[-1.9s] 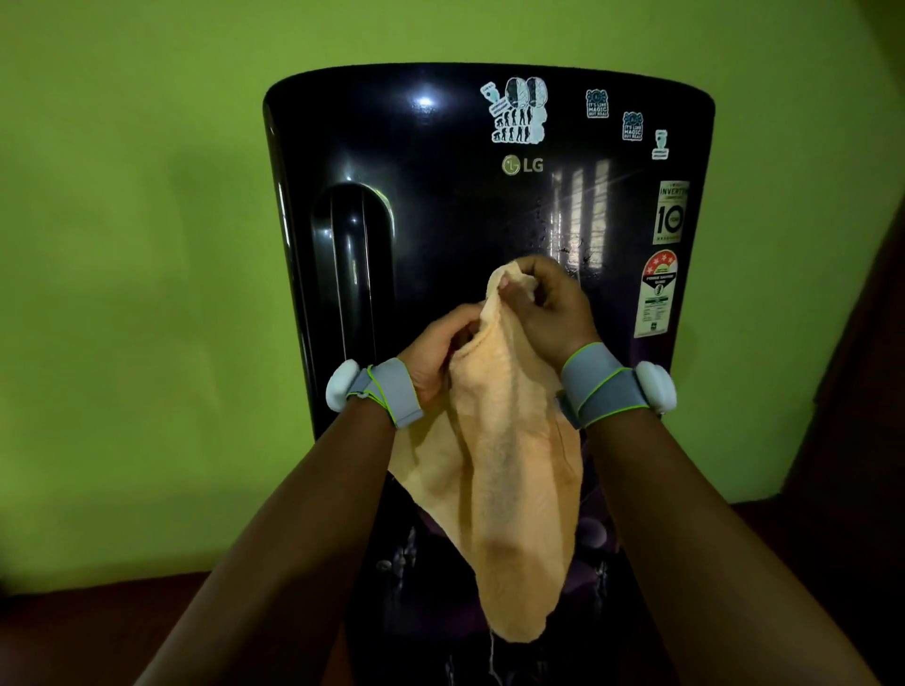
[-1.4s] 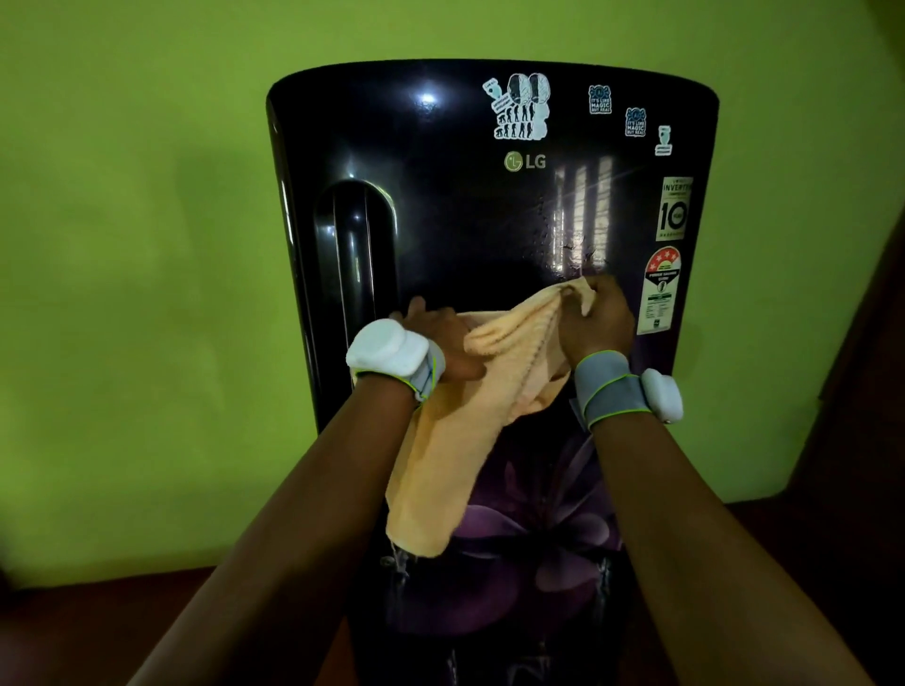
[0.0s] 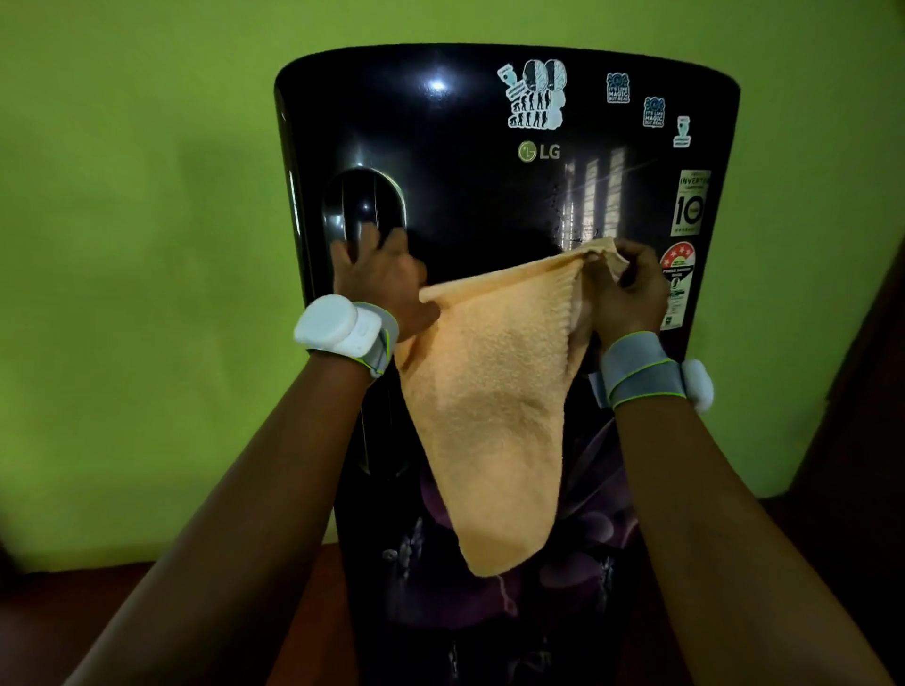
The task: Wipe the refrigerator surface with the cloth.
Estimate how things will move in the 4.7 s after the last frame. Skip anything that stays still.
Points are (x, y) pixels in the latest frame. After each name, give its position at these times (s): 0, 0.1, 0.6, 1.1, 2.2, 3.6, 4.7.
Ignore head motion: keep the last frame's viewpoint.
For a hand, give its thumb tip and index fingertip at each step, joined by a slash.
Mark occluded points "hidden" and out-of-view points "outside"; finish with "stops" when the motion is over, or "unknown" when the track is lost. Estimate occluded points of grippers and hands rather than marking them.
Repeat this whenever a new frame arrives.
light orange cloth: (492, 389) (491, 378) (480, 402) (476, 380) (480, 348) (672, 225) (472, 168)
left hand: (429, 295)/(414, 285) (429, 288)/(418, 283) (448, 255)/(436, 245) (474, 261)/(466, 224) (472, 281)/(467, 286) (547, 207)/(539, 153) (389, 183)/(373, 135)
right hand: (594, 257)/(604, 249) (596, 256)/(612, 249) (559, 255)/(568, 260) (483, 286)/(497, 224) (463, 354)/(473, 292) (617, 259)/(643, 215) (430, 224)/(417, 152)

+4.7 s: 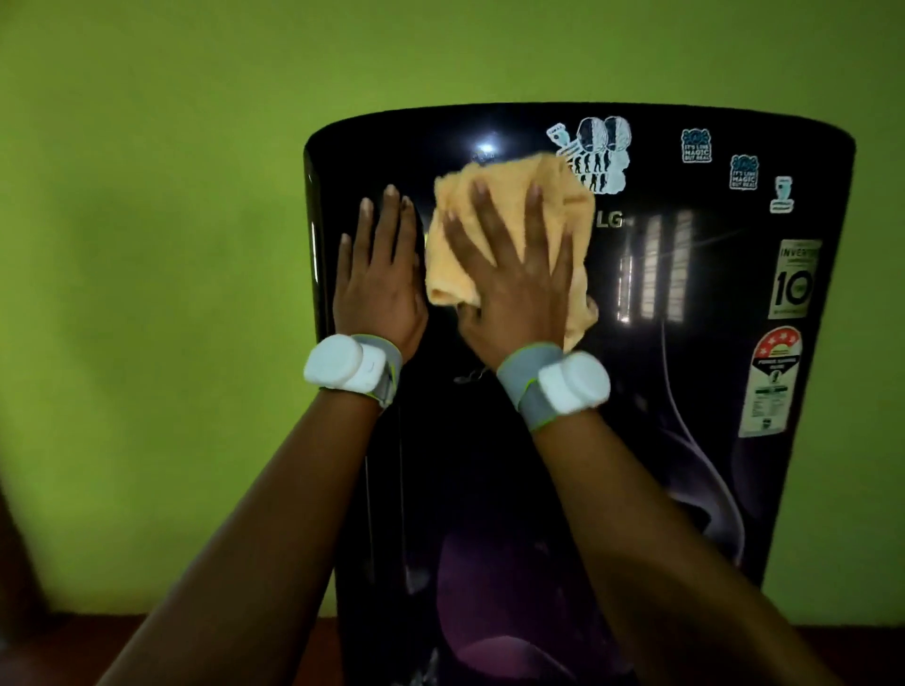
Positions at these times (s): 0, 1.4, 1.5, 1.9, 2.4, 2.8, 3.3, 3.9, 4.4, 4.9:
light orange cloth: (512, 238) (382, 170) (382, 155) (399, 146) (591, 184) (743, 198) (809, 252) (778, 345) (524, 284) (369, 346)
left hand: (412, 254)/(401, 200) (337, 228)/(311, 171) (326, 229)/(317, 183) (321, 244)/(305, 195) (440, 194)/(426, 123) (527, 193)/(498, 128) (670, 195)/(650, 129) (689, 267)/(671, 206) (426, 289)/(407, 237) (340, 352)/(324, 298)
right hand: (458, 301)/(447, 219) (349, 222)/(328, 161) (332, 207)/(317, 138) (359, 195)/(365, 126) (530, 215)/(554, 153) (688, 219)/(711, 170) (734, 284)/(746, 224) (713, 371)/(729, 312) (460, 329)/(465, 255) (282, 391)/(313, 358)

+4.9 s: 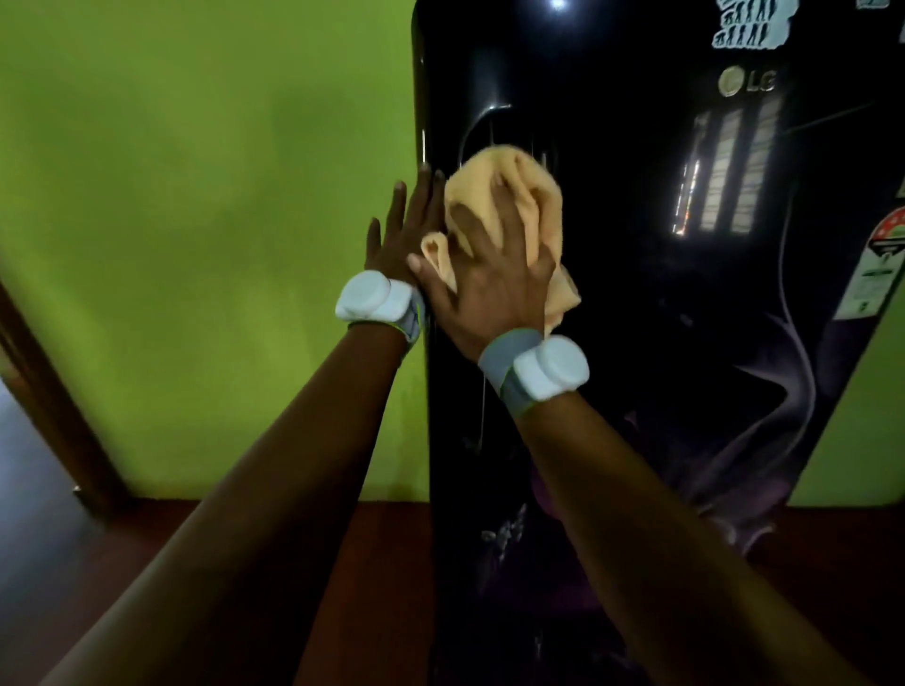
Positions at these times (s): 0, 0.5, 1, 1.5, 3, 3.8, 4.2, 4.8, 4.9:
light orange cloth: (505, 226) (512, 247) (508, 232) (510, 221) (566, 453) (649, 467) (663, 437) (722, 495) (692, 507)
left hand: (460, 237)/(438, 182) (498, 249)/(489, 193) (483, 254)/(478, 202) (479, 287)/(480, 229) (525, 446)/(522, 417) (572, 457)/(562, 419) (594, 437)/(586, 390) (666, 465)/(671, 428) (670, 472)/(673, 431)
right hand: (424, 271)/(443, 241) (483, 305)/(484, 231) (476, 293)/(488, 222) (477, 280)/(485, 199) (536, 467)/(533, 429) (619, 467)/(623, 433) (633, 436)/(644, 401) (690, 489)/(712, 464) (669, 505)/(684, 478)

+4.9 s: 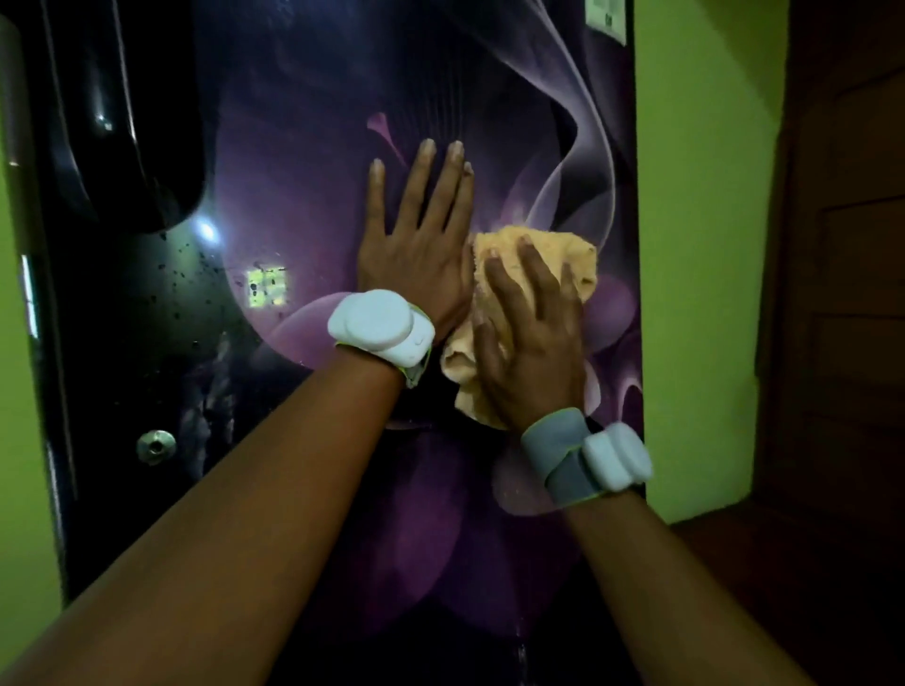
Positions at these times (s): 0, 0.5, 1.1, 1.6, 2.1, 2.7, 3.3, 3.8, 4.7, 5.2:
light orange cloth: (519, 304) (573, 245) (601, 360) (621, 457) (586, 546) (473, 395) (376, 283) (129, 320) (289, 421) (258, 445)
left hand: (467, 233)/(453, 165) (463, 230)/(451, 156) (557, 320)/(562, 275) (582, 383)/(574, 343) (554, 426)/(561, 384) (402, 351)/(391, 294) (178, 338)/(162, 267) (77, 357)/(33, 294) (89, 461)/(49, 394) (108, 517)/(71, 449)
right hand: (488, 312)/(495, 258) (562, 251)/(576, 208) (581, 351)/(588, 306) (609, 449)/(626, 410) (569, 535)/(586, 487) (431, 426)/(436, 372) (316, 292)/(328, 220) (65, 375)/(51, 296) (229, 443)/(224, 377) (204, 472)/(200, 400)

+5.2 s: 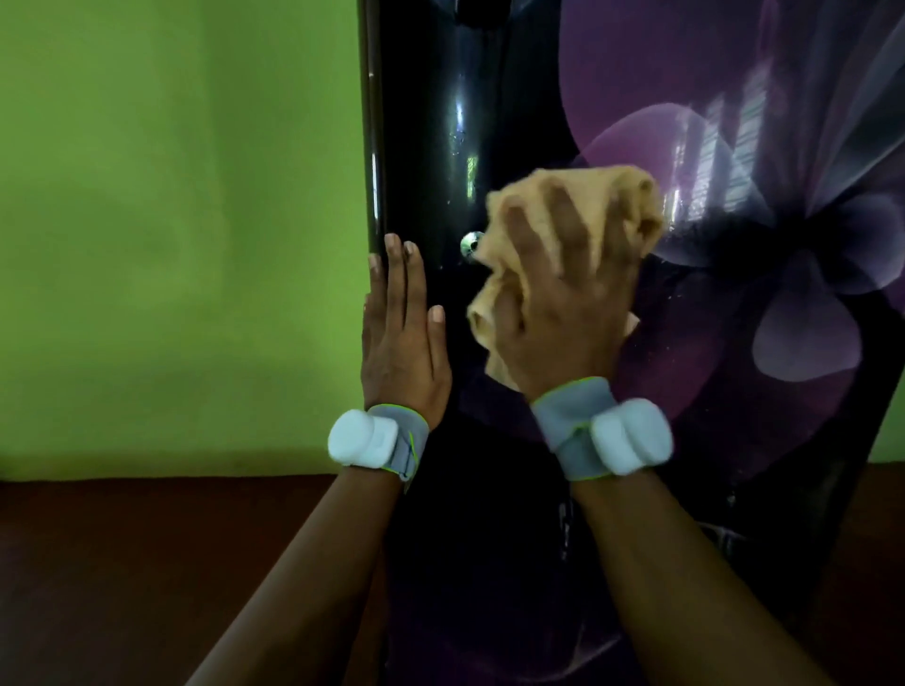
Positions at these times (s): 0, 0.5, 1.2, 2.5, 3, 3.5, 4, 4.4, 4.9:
light orange cloth: (563, 255) (531, 316) (745, 355) (539, 439) (626, 485) (527, 528) (519, 547) (628, 486) (757, 489)
left hand: (430, 302)/(400, 244) (454, 322)/(423, 259) (552, 296)/(541, 230) (464, 401)/(429, 352) (471, 476)/(449, 426) (436, 484)/(426, 436) (436, 499)/(416, 450) (553, 478)/(552, 426) (643, 459)/(657, 409)
right hand: (510, 275)/(516, 207) (511, 336)/(493, 283) (693, 357)/(734, 306) (514, 468)/(504, 423) (588, 496)/(596, 453) (474, 562)/(481, 518) (470, 577)/(475, 532) (600, 515)/(604, 474) (755, 503)/(785, 468)

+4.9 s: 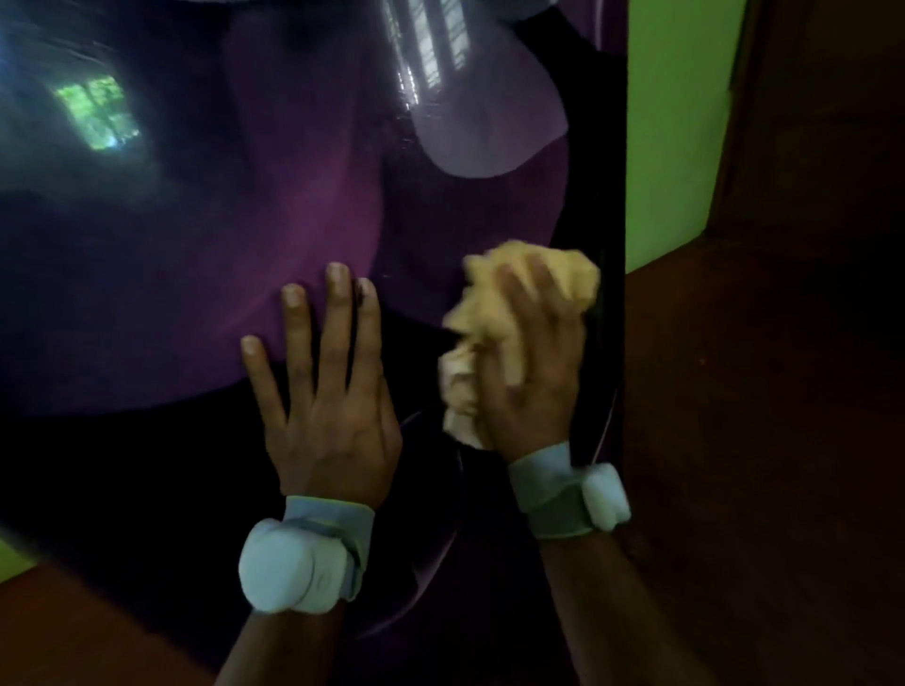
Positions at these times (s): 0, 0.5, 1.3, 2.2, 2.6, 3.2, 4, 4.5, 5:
light orange cloth: (515, 325) (569, 400) (537, 453) (418, 472) (226, 583) (136, 518) (171, 503) (209, 533) (334, 645)
left hand: (362, 351)/(346, 277) (504, 308)/(504, 242) (486, 437)/(482, 382) (260, 507)/(155, 467) (70, 561)/outside (75, 581)/outside (72, 553)/(2, 505) (124, 564)/(44, 540) (176, 654)/(131, 615)
right hand: (515, 342)/(535, 289) (559, 381)/(585, 345) (507, 466)/(520, 422) (338, 524)/(336, 460) (212, 631)/(155, 604) (94, 556)/(26, 495) (131, 543)/(92, 476) (184, 593)/(138, 562) outside

